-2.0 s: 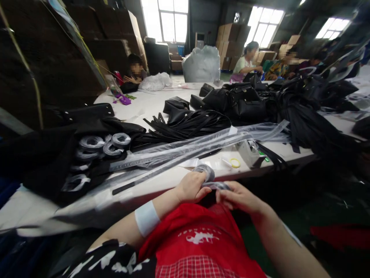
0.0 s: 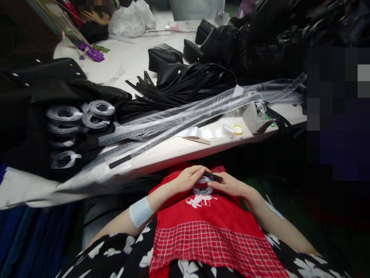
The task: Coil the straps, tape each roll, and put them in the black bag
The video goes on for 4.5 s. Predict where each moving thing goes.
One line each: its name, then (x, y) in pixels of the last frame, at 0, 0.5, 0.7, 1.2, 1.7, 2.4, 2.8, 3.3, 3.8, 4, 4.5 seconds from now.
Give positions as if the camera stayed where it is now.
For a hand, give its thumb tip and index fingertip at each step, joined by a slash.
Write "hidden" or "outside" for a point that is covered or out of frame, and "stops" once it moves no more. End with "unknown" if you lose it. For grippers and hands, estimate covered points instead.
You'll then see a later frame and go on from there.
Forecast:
white paper strip: hidden hidden hidden hidden hidden (191, 139) (188, 135) (212, 185) (204, 184) (202, 181) (201, 178)
right hand: (208, 185)/(204, 185) (208, 151)/(206, 150) (199, 143)/(198, 141) (199, 140)/(199, 141) (198, 141)/(199, 141) (199, 140)/(200, 142) (201, 136)/(199, 137) (216, 181)/(226, 188) (203, 181)/(208, 184) (205, 182)/(210, 184) (202, 180)/(206, 179)

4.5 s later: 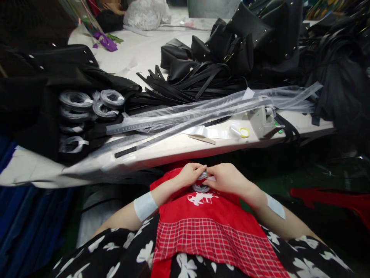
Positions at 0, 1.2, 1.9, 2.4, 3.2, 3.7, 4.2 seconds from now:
black strap in clear sleeve: (202, 182) (209, 182) (209, 184) (203, 172) (208, 180) (215, 162) (214, 155)
white paper strip: (205, 177) (209, 174) (212, 178) (207, 167) (212, 174) (216, 159) (213, 151)
left hand: (207, 166)/(207, 175) (212, 171)/(208, 177) (215, 177)/(210, 170) (211, 163)/(211, 162) (215, 171)/(213, 170) (219, 159)/(215, 155) (217, 150)/(212, 147)
right hand: (206, 179)/(209, 179) (213, 167)/(209, 173) (211, 174)/(211, 176) (216, 182)/(208, 168) (280, 120)/(276, 124) (274, 134)/(273, 139) (218, 153)/(219, 159)

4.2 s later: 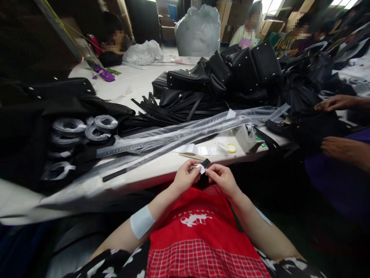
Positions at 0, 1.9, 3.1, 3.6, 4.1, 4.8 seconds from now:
black strap in clear sleeve: (202, 171) (69, 125) hidden hidden hidden (74, 126)
black strap in clear sleeve: (182, 144) (182, 144) (233, 165) (245, 184) (234, 194) (204, 192)
left hand: (205, 167)/(201, 164) (107, 121)/(107, 120) unknown

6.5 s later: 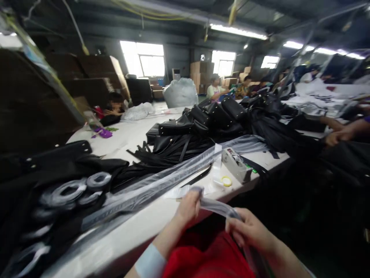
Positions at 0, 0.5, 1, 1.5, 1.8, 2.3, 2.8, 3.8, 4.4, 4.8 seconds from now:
black strap in clear sleeve: (219, 207) (210, 203) (226, 219) (217, 208) (204, 213) (184, 198) (200, 214) (197, 220) (212, 249) (206, 270)
right hand: (223, 219)/(222, 233) (218, 230)/(208, 226) (237, 225)/(223, 204) (227, 216)/(225, 216) (219, 226)/(211, 218) (205, 249)/(202, 259) (210, 217)/(210, 227) (208, 217)/(212, 227) (208, 247)/(212, 246) (215, 276)/(214, 271)

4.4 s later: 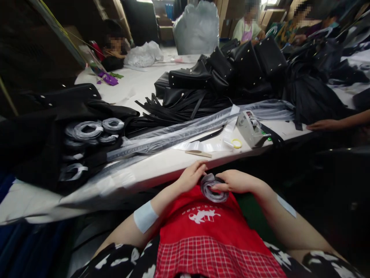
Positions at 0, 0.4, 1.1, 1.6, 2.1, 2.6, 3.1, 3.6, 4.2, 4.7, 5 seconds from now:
black strap in clear sleeve: (214, 188) (207, 200) (200, 204) stops
tan paper strip: hidden hidden hidden hidden hidden (191, 153) (191, 153) (182, 163) stops
left hand: (207, 168)/(209, 165) (204, 188)/(210, 188) (204, 190)/(209, 193) (203, 186)/(209, 191) stops
right hand: (212, 187)/(214, 187) (214, 204)/(213, 201) (205, 160)/(204, 160) (198, 158)/(198, 157) (199, 158)/(198, 158) (199, 158)/(198, 158) (199, 153)/(199, 154) (189, 164)/(188, 161) stops

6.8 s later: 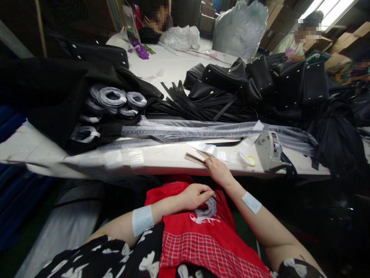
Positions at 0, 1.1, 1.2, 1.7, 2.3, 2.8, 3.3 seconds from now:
black strap in clear sleeve: (206, 207) (207, 204) (207, 205) (205, 205) (213, 210) stops
white paper strip: (196, 156) (214, 206) (214, 206) (207, 200) (217, 198) (217, 196) (219, 199)
left hand: (212, 193)/(216, 198) (212, 187)/(214, 194) (213, 188)/(214, 193) (212, 189)/(214, 193) (220, 202)/(218, 205) (217, 198)/(217, 200) (221, 203)/(216, 195)
right hand: (207, 165)/(204, 164) (216, 209)/(224, 217) (217, 209)/(223, 215) (210, 203)/(212, 202) (219, 191)/(219, 199) (219, 192)/(215, 195) (217, 199)/(218, 201)

